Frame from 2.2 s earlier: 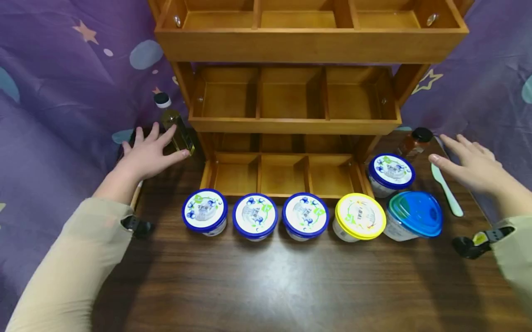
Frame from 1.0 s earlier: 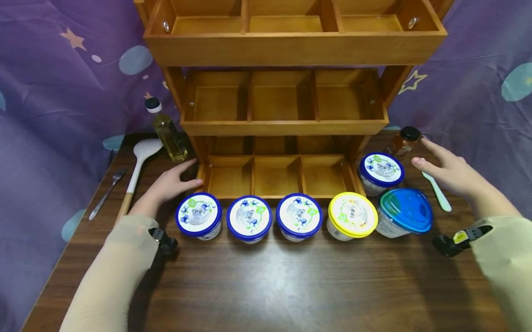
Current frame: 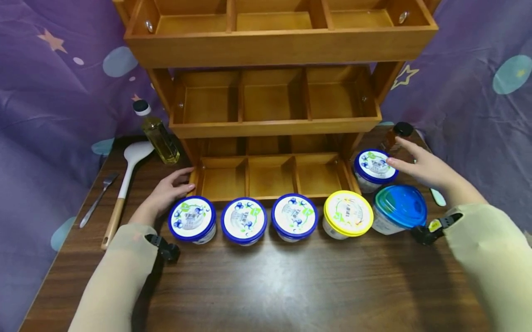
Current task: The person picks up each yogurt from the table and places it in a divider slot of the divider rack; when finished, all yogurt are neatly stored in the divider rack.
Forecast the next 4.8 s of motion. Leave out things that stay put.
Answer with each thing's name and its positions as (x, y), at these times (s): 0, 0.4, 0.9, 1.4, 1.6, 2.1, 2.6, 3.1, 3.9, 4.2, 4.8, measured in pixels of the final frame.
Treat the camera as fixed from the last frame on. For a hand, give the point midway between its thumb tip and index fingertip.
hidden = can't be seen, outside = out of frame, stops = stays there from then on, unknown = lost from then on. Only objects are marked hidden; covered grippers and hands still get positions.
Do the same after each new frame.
white yogurt cup with blue-rimmed lid: (375, 170) (375, 170) (374, 169) (373, 169) (372, 169) (379, 160) (363, 163) (337, 164) (325, 172) stops
right hand: (396, 149) (381, 158) (374, 160) (372, 165) (372, 165) (380, 158) (366, 163) (341, 164) (327, 172) (326, 171) (348, 165)

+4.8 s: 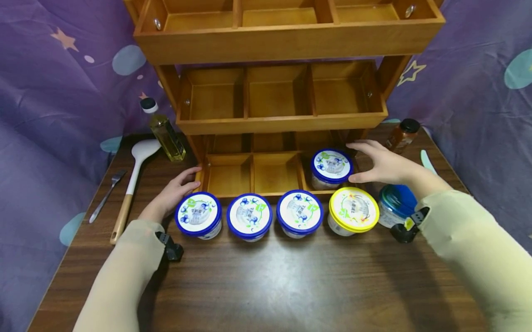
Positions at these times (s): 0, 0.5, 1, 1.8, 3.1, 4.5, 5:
yogurt cup with triangular teal lid: (402, 206) (402, 206) (402, 206) (407, 204) (389, 156) (286, 162) (281, 166)
right hand: (353, 162) (375, 166) (396, 178) (407, 197) (398, 158) (293, 166) (287, 169)

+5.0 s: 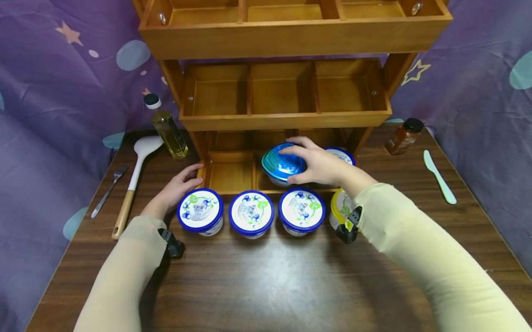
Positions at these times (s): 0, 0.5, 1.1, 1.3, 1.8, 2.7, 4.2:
white yogurt cup with yellow-rimmed lid: (349, 209) (349, 209) (349, 209) (349, 209) (349, 209) (349, 209) (359, 201)
right hand: (290, 167) (290, 166) (294, 164) (298, 162) (318, 167) (353, 189) (360, 207)

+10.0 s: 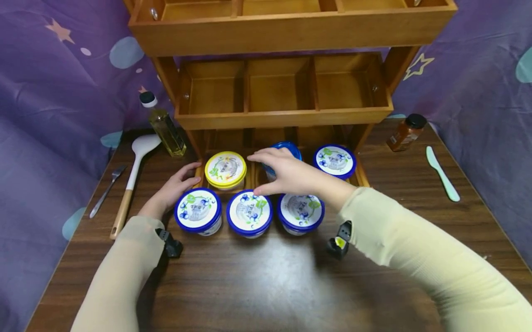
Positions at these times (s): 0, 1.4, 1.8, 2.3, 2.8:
white yogurt cup with blue-rimmed lid: (301, 210) (301, 210) (304, 209) (314, 194) hidden
right hand: (259, 175) (306, 214) (310, 213) (321, 199) unknown

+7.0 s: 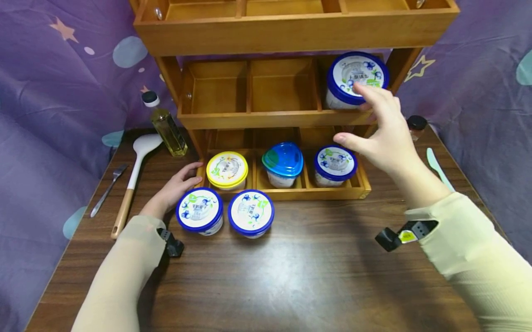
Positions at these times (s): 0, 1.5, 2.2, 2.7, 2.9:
right hand: (346, 112) (268, 210) (263, 208) stops

